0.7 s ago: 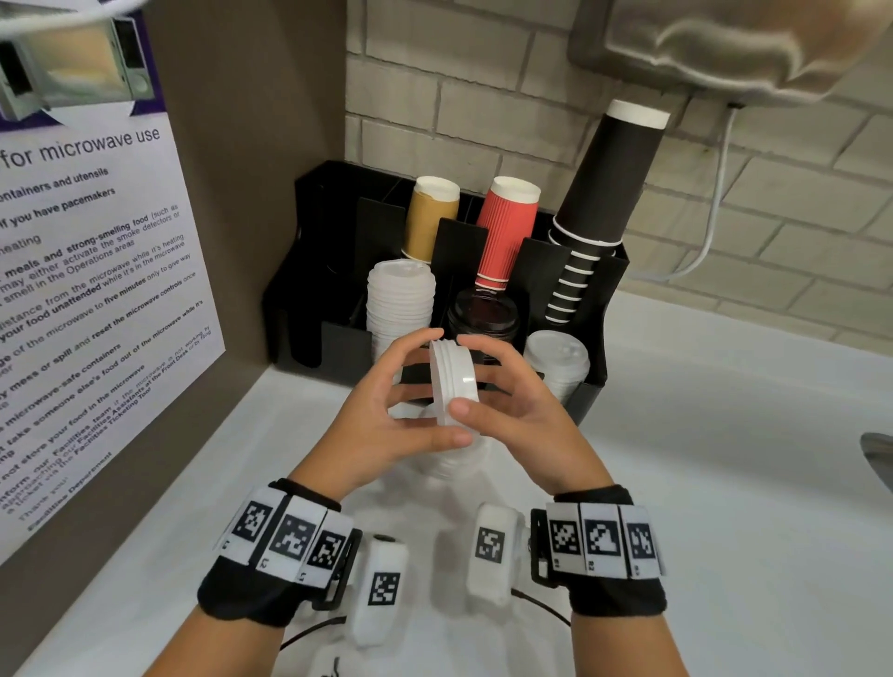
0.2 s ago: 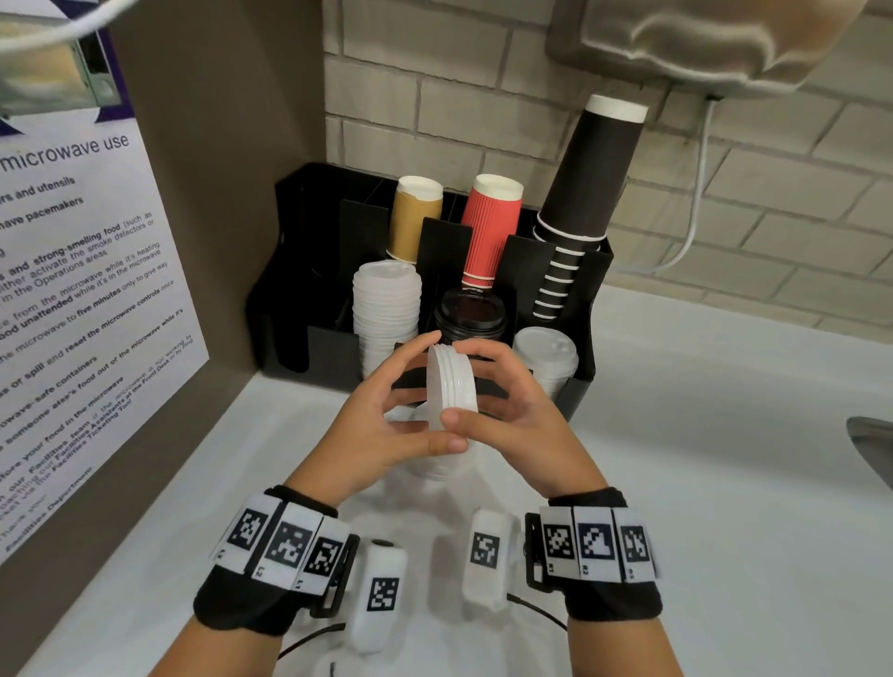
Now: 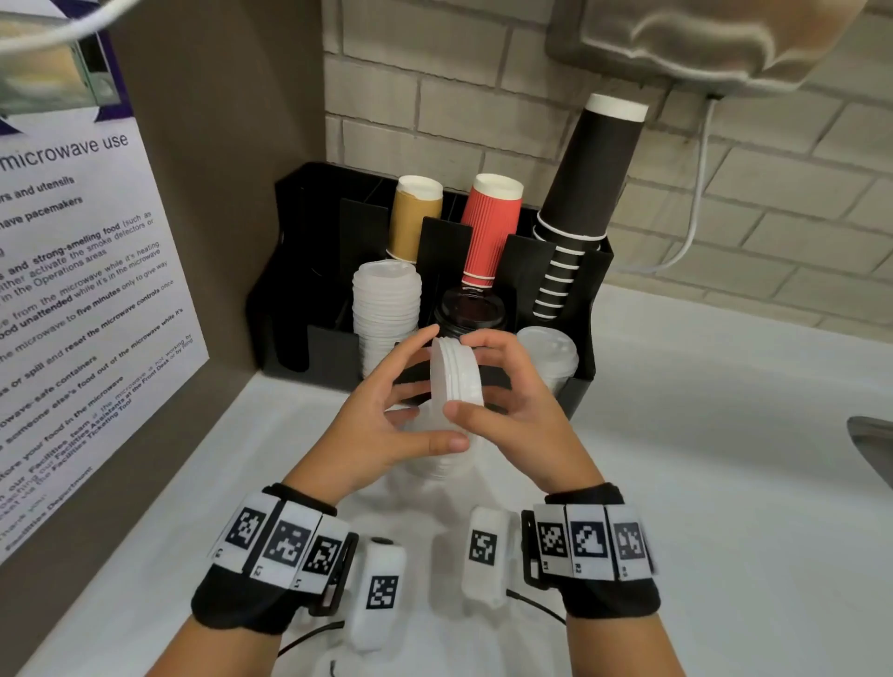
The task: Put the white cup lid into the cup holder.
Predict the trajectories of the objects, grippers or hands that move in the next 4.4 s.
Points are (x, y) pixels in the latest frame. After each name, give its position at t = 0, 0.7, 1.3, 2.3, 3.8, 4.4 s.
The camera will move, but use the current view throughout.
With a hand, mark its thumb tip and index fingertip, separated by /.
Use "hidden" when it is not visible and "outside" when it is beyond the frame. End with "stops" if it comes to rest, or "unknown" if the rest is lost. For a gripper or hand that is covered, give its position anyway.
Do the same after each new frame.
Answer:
small stack of white cup lids: (455, 382) (538, 337) (532, 343) (545, 341) (545, 341) hidden
small stack of white cup lids: (441, 456) (441, 456) (441, 456) (424, 420) (564, 288) (537, 328)
left hand: (463, 442)/(438, 323) (393, 361)/(388, 325) (387, 357)/(384, 327) (375, 357)/(371, 329) (400, 378)/(386, 325) (383, 368)/(377, 335)
right hand: (446, 410)/(462, 341) (535, 370)/(526, 316) (518, 354)/(526, 328) (412, 449)/(439, 399) (552, 307)/(579, 254) (533, 352)/(527, 299)

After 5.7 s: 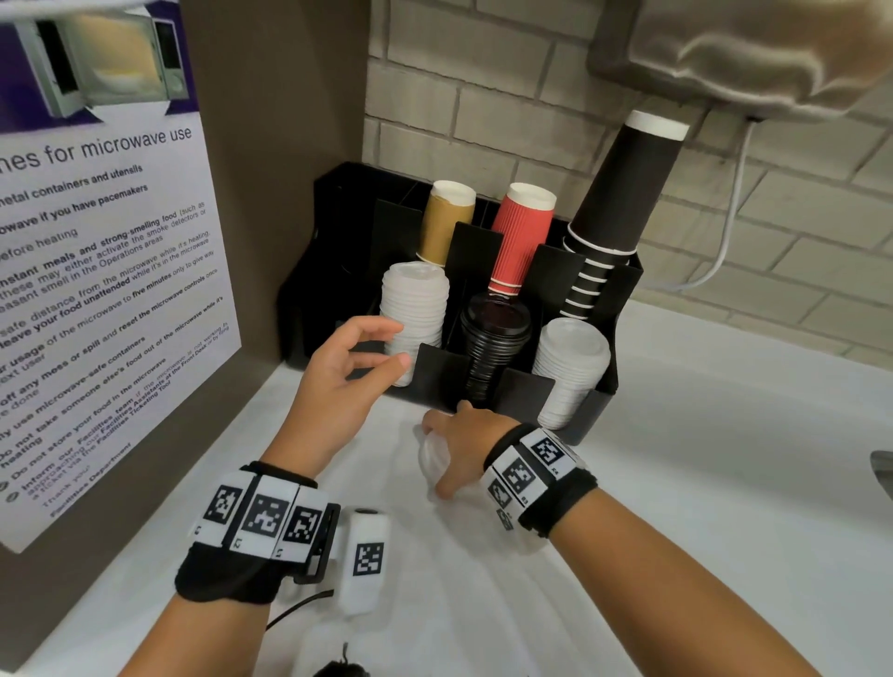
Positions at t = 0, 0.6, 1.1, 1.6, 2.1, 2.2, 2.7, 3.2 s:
small stack of white cup lids: (437, 456) (508, 383) (529, 389) (551, 372) (578, 325) (571, 326) (566, 338) (566, 331)
left hand: (404, 356)/(403, 327) (491, 446)/(475, 325) (504, 452)/(484, 332) (491, 423)/(466, 323) (424, 373)/(424, 335) (429, 374)/(427, 336) (435, 377)/(435, 338) (432, 376)/(433, 342)
right hand: (439, 502)/(426, 428) (464, 419)/(479, 334) (481, 422)/(487, 336) (501, 387)/(517, 323) (558, 340)/(558, 292) (552, 339)/(554, 294) (551, 353)/(548, 306) (553, 354)/(550, 308)

